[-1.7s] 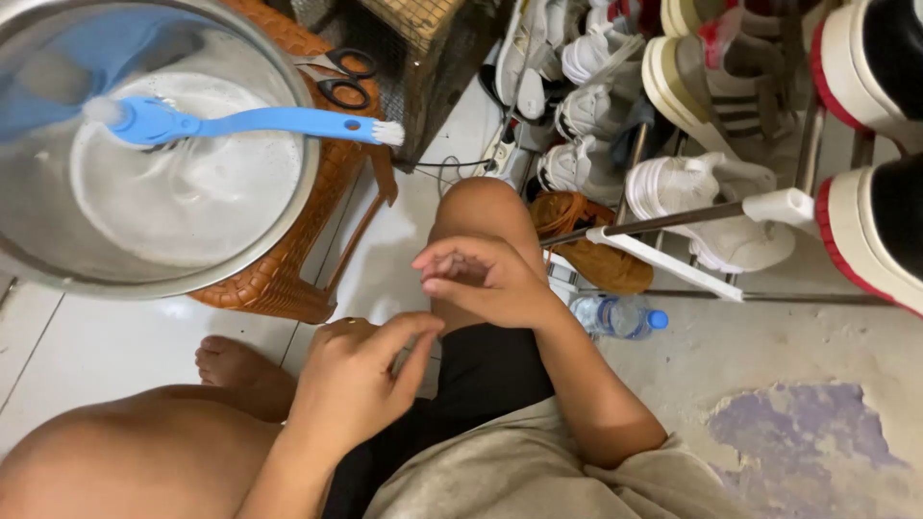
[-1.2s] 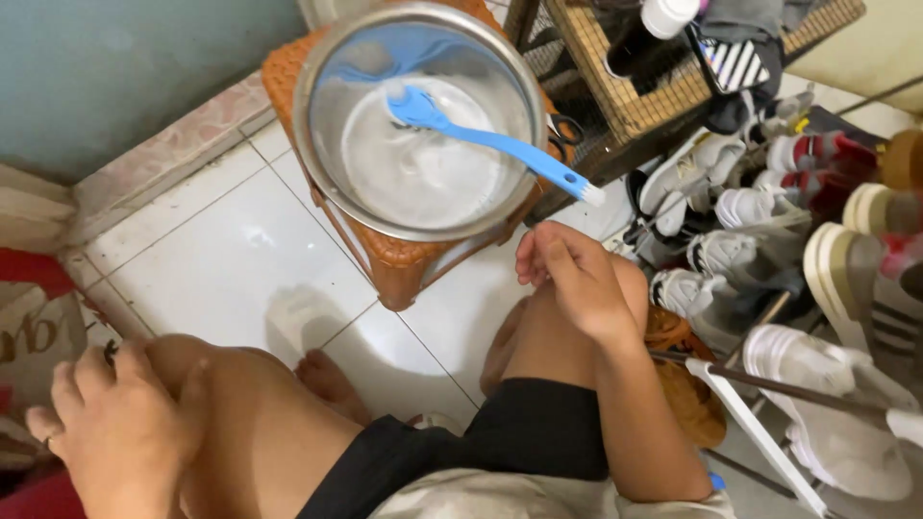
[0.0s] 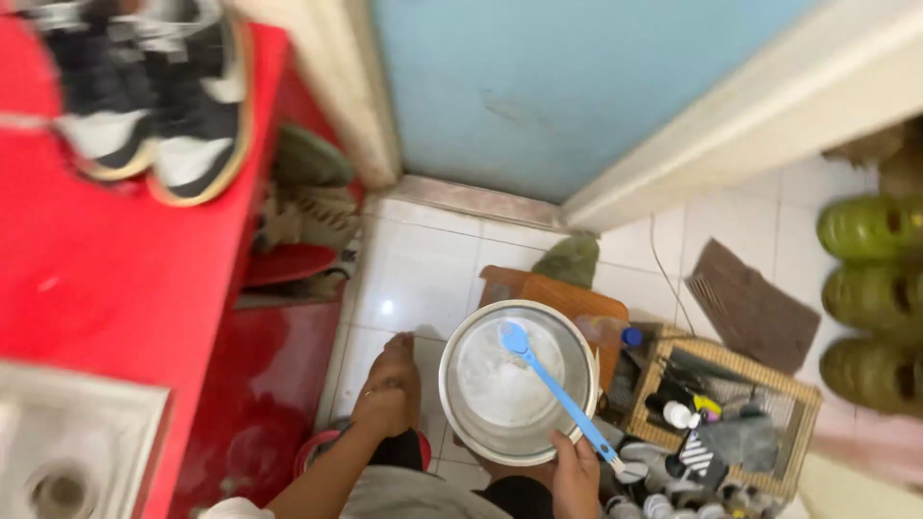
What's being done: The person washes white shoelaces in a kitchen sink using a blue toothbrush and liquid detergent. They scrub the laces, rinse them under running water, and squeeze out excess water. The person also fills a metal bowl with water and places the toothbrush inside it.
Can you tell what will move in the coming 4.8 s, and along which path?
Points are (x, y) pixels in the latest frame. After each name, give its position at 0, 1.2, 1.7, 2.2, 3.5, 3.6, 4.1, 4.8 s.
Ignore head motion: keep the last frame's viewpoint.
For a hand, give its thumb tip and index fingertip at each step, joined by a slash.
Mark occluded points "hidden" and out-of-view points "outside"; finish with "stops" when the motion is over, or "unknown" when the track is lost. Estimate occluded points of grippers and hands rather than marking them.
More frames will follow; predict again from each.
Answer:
round metal bowl: (518, 382) (104, 281) (36, 290) stops
blue long-handled brush: (562, 396) (111, 264) (50, 245) outside (85, 252) (95, 260) outside outside
bunch of white shoelaces: hidden hidden hidden (177, 307) outside outside outside outside
left hand: (408, 418)/(399, 409) (132, 360)/(122, 355) (194, 297)/(111, 288) (158, 299)/(165, 288) outside outside outside outside
right hand: (556, 431)/(555, 419) (186, 278)/(194, 276) (147, 235)/(129, 233) (102, 190)/(92, 192) (148, 241)/(155, 235) (153, 249)/(165, 239) (1, 328)/outside outside

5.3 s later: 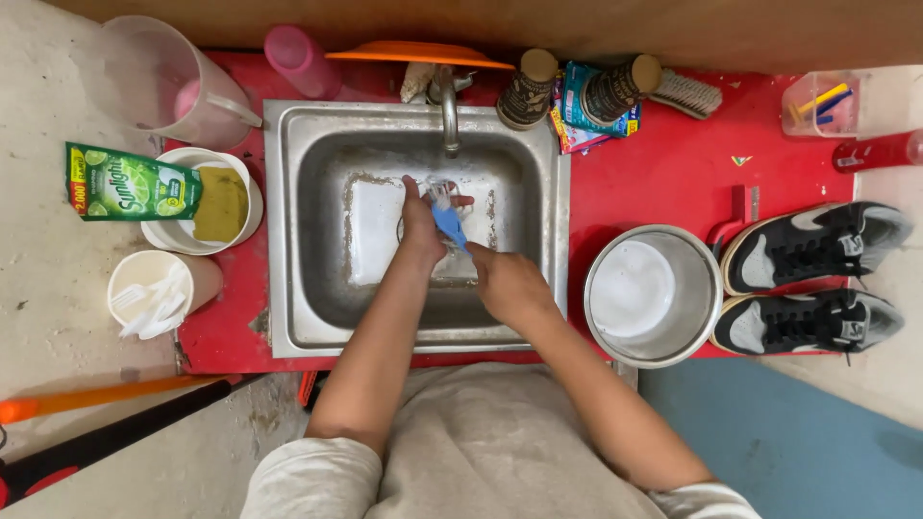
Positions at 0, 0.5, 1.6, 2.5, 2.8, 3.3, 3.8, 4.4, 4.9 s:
blue long-handled brush: (460, 239) (454, 237) (459, 238) (464, 224) (465, 215) (451, 230) (447, 239) (460, 229) (678, 296)
bunch of white shoelaces: (444, 209) (438, 212) (446, 230) (445, 231) (443, 226) (437, 227) (435, 217) (437, 231) (426, 225)
left hand: (405, 177)/(456, 184) (391, 177)/(445, 183) (395, 182)/(458, 201) (387, 175)/(461, 197) (385, 176)/(457, 200) (378, 174)/(454, 195) (375, 173)/(450, 190) (379, 173)/(455, 198) (428, 188)/(426, 204)
right hand: (481, 264)/(467, 250) (475, 261)/(461, 245) (481, 275)/(467, 248) (482, 253)/(469, 229) (485, 244)/(471, 219) (473, 261)/(457, 237) (470, 275)/(454, 248) (487, 263)/(469, 239) (690, 318)/(686, 321)

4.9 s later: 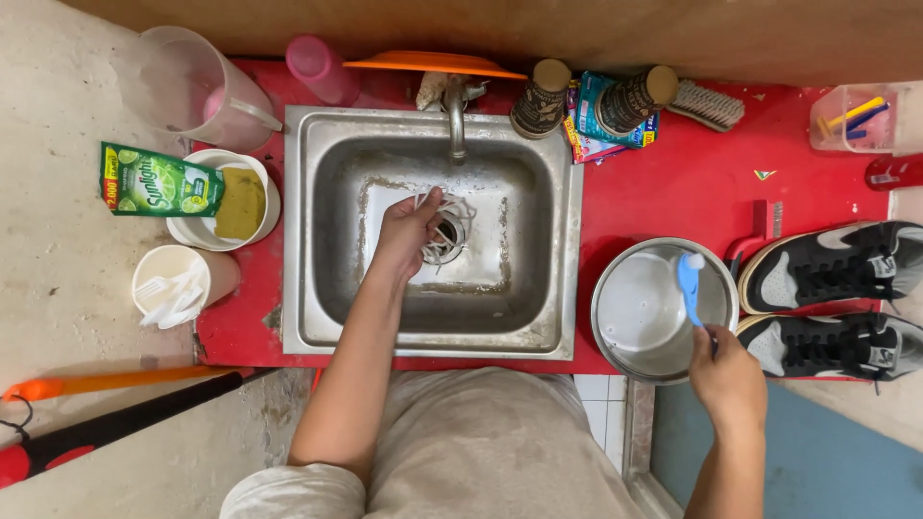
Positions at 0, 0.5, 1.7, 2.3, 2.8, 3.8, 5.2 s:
round metal bowl: (663, 308) (665, 309) (571, 222) (556, 220) (649, 231) (692, 265) (692, 265)
blue long-handled brush: (692, 308) (714, 323) (673, 273) (634, 300) (726, 305) (701, 309) (681, 303)
bunch of white shoelaces: (437, 226) (410, 201) (480, 225) (486, 237) (475, 223) (415, 207) (410, 210)
left hand: (440, 190)/(438, 206) (411, 178)/(400, 183) (485, 203)/(497, 213) (502, 227)/(508, 221) (457, 165)/(478, 209) (412, 179)/(401, 204) (373, 148)/(414, 173)
right hand: (704, 331)/(700, 334) (700, 340)/(713, 356) (620, 277)/(651, 245) (617, 271)/(618, 288) (663, 291)/(714, 273) (697, 324)/(714, 308) (419, 200)/(415, 191)

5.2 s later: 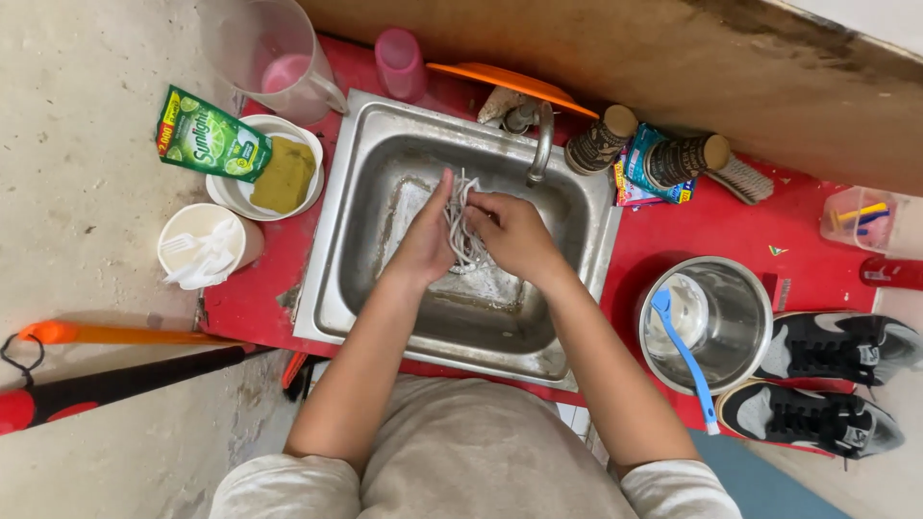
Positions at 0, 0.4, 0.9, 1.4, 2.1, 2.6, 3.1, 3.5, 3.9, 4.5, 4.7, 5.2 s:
round metal bowl: (705, 326) (705, 326) (705, 326) (705, 326) (705, 326) (705, 326) (705, 326) (705, 326) (705, 326) (705, 326) (705, 326) (684, 312)
blue long-handled brush: (689, 360) (689, 360) (689, 360) (689, 360) (689, 360) (689, 360) (689, 360) (689, 360) (689, 360) (677, 343) (683, 342) (739, 342)
bunch of white shoelaces: (461, 221) (452, 221) (465, 231) (566, 153) (541, 171) (576, 212) (600, 240) (603, 248) (598, 254) (506, 224) (506, 225) (500, 218)
left hand: (447, 155)/(476, 186) (458, 170)/(448, 203) (423, 215)/(428, 209) (454, 203)/(456, 189) (535, 174)/(527, 182) (529, 184)/(526, 192) (518, 220)/(509, 232) (526, 192)/(508, 209) (518, 219)/(502, 228) (534, 179)/(535, 206) (538, 181)/(538, 199) (526, 209)/(523, 223)
right hand: (468, 212)/(465, 202) (456, 264)/(449, 228) (455, 236)/(449, 242) (549, 169)/(551, 141) (545, 190)/(550, 135) (565, 216)/(556, 224) (582, 250)/(575, 233) (587, 257)/(579, 238) (581, 264)/(574, 247) (670, 352)/(699, 348) (694, 366)/(697, 355) (722, 375)/(729, 383)

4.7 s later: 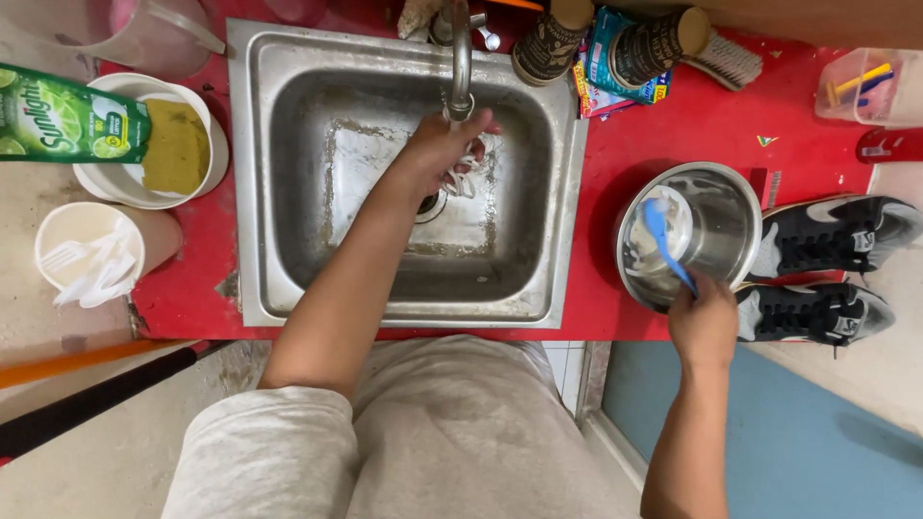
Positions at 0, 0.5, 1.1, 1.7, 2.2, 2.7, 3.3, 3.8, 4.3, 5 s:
round metal bowl: (688, 236) (671, 231) (440, 142) (425, 108) (431, 114) (442, 127) (456, 125) (464, 120) (448, 130) (398, 163)
blue long-handled brush: (672, 259) (732, 252) (547, 187) (482, 217) (444, 234) (453, 225) (449, 248) (393, 235) (413, 246) (443, 263)
bunch of white shoelaces: (460, 166) (453, 158) (347, 150) (309, 133) (315, 135) (327, 140) (342, 143) (347, 137) (337, 152) (312, 180)
left hand: (488, 107)/(492, 127) (480, 142)/(480, 159) (380, 156)/(375, 148) (352, 150)/(345, 138) (358, 149)/(349, 134) (366, 157)/(355, 144) (383, 158)/(371, 147) (389, 156)/(381, 141) (378, 162)/(370, 151) (338, 194)/(326, 169)
right hand: (685, 284)/(688, 271) (715, 288)/(722, 296) (573, 214)/(565, 218) (462, 220)/(456, 211) (446, 246)/(438, 232) (459, 230)/(448, 222) (393, 253)/(388, 255) (407, 243)/(408, 248) (508, 245)/(508, 249) (452, 267)/(449, 263)

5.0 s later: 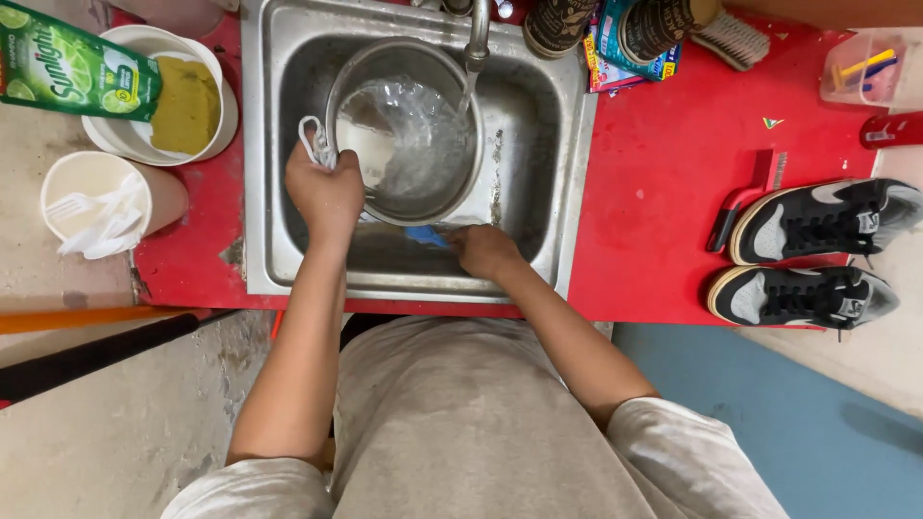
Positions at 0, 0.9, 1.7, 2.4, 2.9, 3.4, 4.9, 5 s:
round metal bowl: (404, 130) (359, 127) (429, 160) (443, 155) (443, 155) hidden hidden hidden
blue long-handled brush: (444, 239) (536, 241) (478, 185) (453, 205) hidden hidden hidden hidden
bunch of white shoelaces: (317, 144) (359, 216) (355, 181) (456, 168) (456, 168) hidden hidden hidden
left hand: (343, 160)/(331, 135) (354, 188)/(339, 212) (370, 171)/(355, 181) (464, 217)/(449, 196) (640, 343)/(645, 330) (584, 434)/(586, 419) (516, 393)/(510, 380) (514, 390)/(511, 376)
right hand: (453, 243)/(450, 241) (540, 254)/(542, 242) (487, 211)/(483, 198) (590, 356)/(591, 362) (547, 418)/(529, 426) outside outside outside

